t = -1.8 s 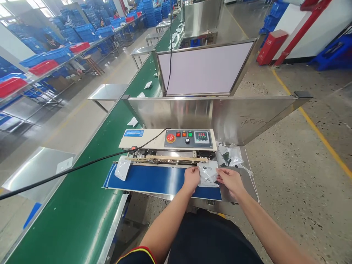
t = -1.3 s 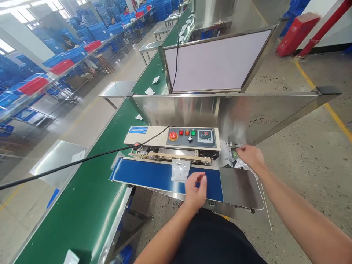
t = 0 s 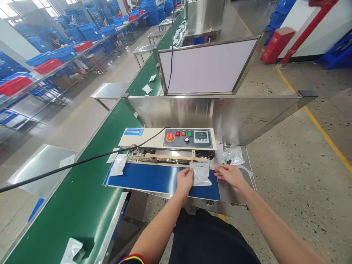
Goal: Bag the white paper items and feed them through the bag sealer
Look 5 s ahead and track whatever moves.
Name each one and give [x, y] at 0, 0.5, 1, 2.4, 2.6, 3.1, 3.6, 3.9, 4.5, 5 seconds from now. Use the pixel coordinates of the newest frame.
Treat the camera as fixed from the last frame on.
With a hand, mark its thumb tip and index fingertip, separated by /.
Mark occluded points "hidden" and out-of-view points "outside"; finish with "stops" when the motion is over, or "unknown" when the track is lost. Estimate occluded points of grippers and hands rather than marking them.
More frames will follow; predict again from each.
white pouch: [201, 174] [109, 168] [109, 168] [109, 168] [109, 168] [109, 168] hidden hidden hidden hidden
white pouch: [235, 155] [232, 153] [232, 178] [116, 182] stops
white pouch: [71, 252] [71, 252] [71, 252] [86, 211] [83, 207] [131, 247] [230, 194] [223, 180] [193, 173] [165, 170]
left hand: [194, 167]/[194, 170] [200, 176]/[202, 174] [221, 173]/[224, 180] [101, 208]/[99, 209] [92, 208]/[95, 209] [159, 205]/[158, 210] [218, 184]/[218, 192] [213, 170]/[212, 175] [182, 169]/[180, 168] [204, 177]/[205, 174]
right hand: [217, 165]/[218, 169] [238, 154]/[242, 157] [235, 178]/[232, 182] [209, 186]/[212, 187] [199, 190]/[202, 190] [166, 210]/[162, 205] [229, 186]/[230, 189] [225, 175]/[228, 176] [221, 158]/[223, 164] [232, 151]/[235, 156]

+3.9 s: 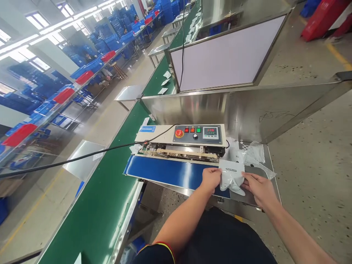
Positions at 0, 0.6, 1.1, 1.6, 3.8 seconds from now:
white pouch: [232, 177] [202, 169] [142, 132] stops
white pouch: [255, 153] [255, 153] [247, 150] [245, 178] [134, 145]
left hand: [225, 167]/[224, 172] [192, 164]/[189, 162] [213, 172]/[214, 170] [237, 173]/[242, 179] [115, 216]/[108, 213]
right hand: [238, 173]/[241, 174] [235, 155]/[237, 161] [249, 148]/[251, 154] [252, 166]/[252, 178] unknown

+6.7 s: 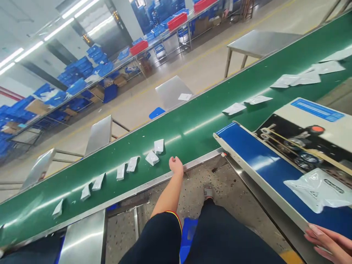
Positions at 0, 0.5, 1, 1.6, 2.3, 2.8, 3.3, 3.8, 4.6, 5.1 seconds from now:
white pouch: [159, 146] [162, 143] [257, 191] outside outside [242, 109] stops
white pouch: [152, 158] [152, 158] [152, 158] [152, 158] [152, 158] [152, 158] [192, 146] outside outside [239, 110]
left hand: [176, 157]/[173, 156] [162, 148]/[163, 149] [232, 179]/[230, 180] outside outside [210, 152]/[206, 146] [186, 141]/[187, 146] outside/[333, 220] outside [304, 179]/[295, 180]

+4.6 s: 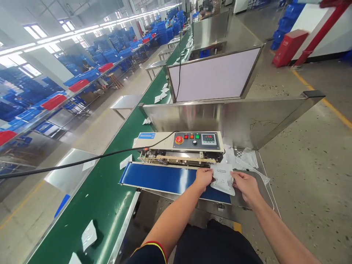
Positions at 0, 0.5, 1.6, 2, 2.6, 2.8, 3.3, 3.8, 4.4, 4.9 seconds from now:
white pouch: [223, 178] [124, 162] stops
white pouch: [89, 235] [89, 235] [112, 228] [189, 201] [230, 178] [213, 178] [114, 187] stops
white pouch: [75, 259] [75, 259] [75, 259] [75, 259] [75, 259] [75, 259] [75, 259] [101, 205] [145, 209] [228, 185]
left hand: [215, 170]/[215, 173] [173, 177]/[175, 179] [120, 220]/[119, 226] [196, 194]/[201, 195] [220, 169]/[218, 176] [208, 167]/[207, 174] [140, 194]/[138, 189] [108, 205]/[112, 206] [158, 189]/[163, 192] [220, 175]/[219, 184]
right hand: [228, 172]/[230, 174] [212, 185]/[216, 185] [155, 221]/[157, 214] [207, 190]/[206, 191] [230, 172]/[234, 175] [218, 169]/[221, 172] unknown

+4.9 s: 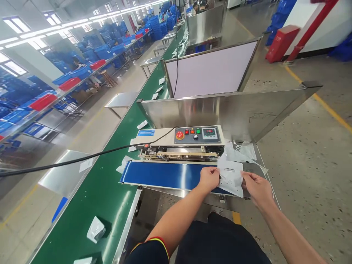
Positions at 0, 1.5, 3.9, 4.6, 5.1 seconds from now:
white pouch: [230, 177] [130, 152] [130, 152] [130, 152] hidden
white pouch: [96, 230] [93, 215] [119, 171] stops
white pouch: [84, 261] [84, 261] [108, 203] [146, 207] [194, 195]
left hand: [221, 168]/[221, 177] [110, 213]/[112, 214] [122, 199]/[120, 201] [154, 191]/[155, 195] [195, 180]/[198, 176]
right hand: [238, 172]/[238, 174] [199, 197]/[204, 193] unknown

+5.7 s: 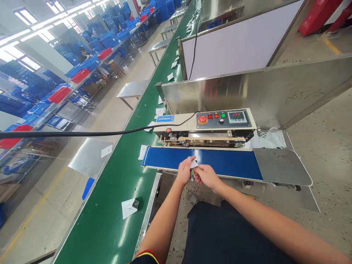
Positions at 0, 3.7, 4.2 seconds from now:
white pouch: [194, 166] [212, 155] [212, 155]
white pouch: [130, 208] [130, 208] [136, 158]
left hand: [191, 160]/[196, 158] [136, 166]/[134, 163] [137, 157]/[138, 157]

